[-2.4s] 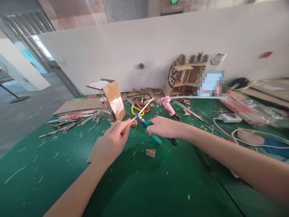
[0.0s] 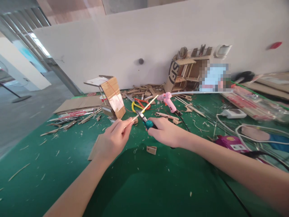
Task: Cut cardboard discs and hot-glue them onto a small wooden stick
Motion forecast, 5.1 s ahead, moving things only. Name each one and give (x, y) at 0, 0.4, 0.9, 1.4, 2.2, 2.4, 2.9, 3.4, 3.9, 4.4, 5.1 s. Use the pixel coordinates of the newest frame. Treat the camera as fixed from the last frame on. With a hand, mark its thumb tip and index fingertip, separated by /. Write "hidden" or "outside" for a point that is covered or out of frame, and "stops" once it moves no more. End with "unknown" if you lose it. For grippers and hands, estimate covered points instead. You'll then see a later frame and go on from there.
thin wooden stick: (142, 112) (143, 111) (134, 119) (133, 118) (130, 120) (132, 123) (136, 125) (135, 125) (137, 129) hidden hidden
teal-handled cutting pliers: (148, 124) (148, 124) (149, 125) (148, 126) (150, 114) (148, 115) (157, 113) stops
small cardboard piece with a hole: (152, 149) (152, 149) (152, 149) (152, 149) (152, 149) (152, 149) (152, 133) (147, 124) stops
left hand: (130, 126)/(132, 121) (130, 125)/(132, 121) (130, 126)/(133, 122) (129, 124)/(130, 120) (130, 122)/(131, 123) (133, 125)/(136, 123) (133, 122)/(131, 131) (135, 127)/(133, 127) (140, 130)/(139, 121) (132, 117)/(135, 115) (138, 98)/(136, 95)
right hand: (150, 130)/(154, 133) (150, 130)/(155, 132) (150, 130)/(154, 132) (149, 130)/(153, 133) (149, 117)/(152, 109) (149, 119)/(148, 115) (154, 133)/(155, 134) (161, 129)/(152, 121) (184, 112)/(181, 112) (189, 116)/(189, 115) (190, 113)/(193, 116)

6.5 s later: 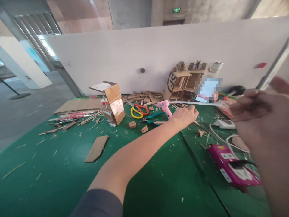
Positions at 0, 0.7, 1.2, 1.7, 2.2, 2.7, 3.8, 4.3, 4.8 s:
thin wooden stick: hidden (141, 130) (143, 132) (145, 133) (148, 131) (148, 134) (148, 133) (147, 132) (146, 130)
slim metal craft knife: hidden (157, 143) (154, 142) (151, 135) (154, 133) (155, 134) (155, 138) (154, 133) (152, 132)
left hand: (189, 116)/(194, 114) (143, 125)/(144, 124) (144, 127)/(145, 125) (143, 126)/(144, 126) (148, 125)/(149, 123) (151, 127)/(151, 125) (149, 126)/(149, 125) (148, 125)/(149, 124) (148, 124)/(148, 123)

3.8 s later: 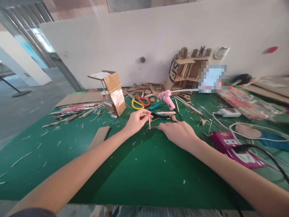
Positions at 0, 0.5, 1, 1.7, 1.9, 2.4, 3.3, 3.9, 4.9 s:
slim metal craft knife: (157, 128) (156, 123) (154, 122) (153, 127) (153, 126) (155, 124) (154, 127) stops
right hand: (162, 129)/(165, 130) (168, 126)/(162, 124) (158, 122)/(161, 124) (158, 126)/(161, 127) (157, 126)/(161, 127) (158, 124)/(162, 126) (158, 125)/(163, 128) stops

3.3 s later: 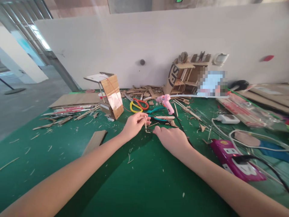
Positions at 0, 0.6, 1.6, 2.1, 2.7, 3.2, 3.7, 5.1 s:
slim metal craft knife: (152, 133) (152, 132) (152, 133) (153, 133) (154, 129) (154, 129) (152, 125) (150, 127)
right hand: (156, 131)/(161, 133) (157, 131)/(161, 132) (157, 132)/(161, 132) (157, 132)/(162, 132) (158, 130)/(159, 133) (159, 134)/(156, 132) (162, 129)/(157, 127) (157, 128)/(152, 128)

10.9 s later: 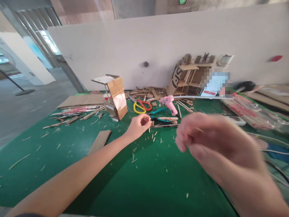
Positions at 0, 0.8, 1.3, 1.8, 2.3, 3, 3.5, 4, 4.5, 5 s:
thin wooden stick: (150, 127) (151, 128) (153, 130) (153, 131) (148, 128) (154, 135) (154, 135) (153, 133) hidden hidden
left hand: (152, 122)/(150, 121) (151, 121)/(152, 114) (153, 125)/(156, 124) (150, 125)/(152, 127) (148, 122)/(149, 122) (153, 127)/(155, 128) (153, 127)/(155, 127) (152, 126)/(153, 126) stops
right hand: (189, 153)/(195, 134) (173, 132)/(169, 120) (162, 132)/(158, 121) (161, 134)/(156, 121) (161, 138)/(157, 121) (164, 130)/(169, 121) (160, 132)/(157, 121) (157, 129)/(153, 117) (157, 128)/(152, 117) (158, 131)/(150, 118)

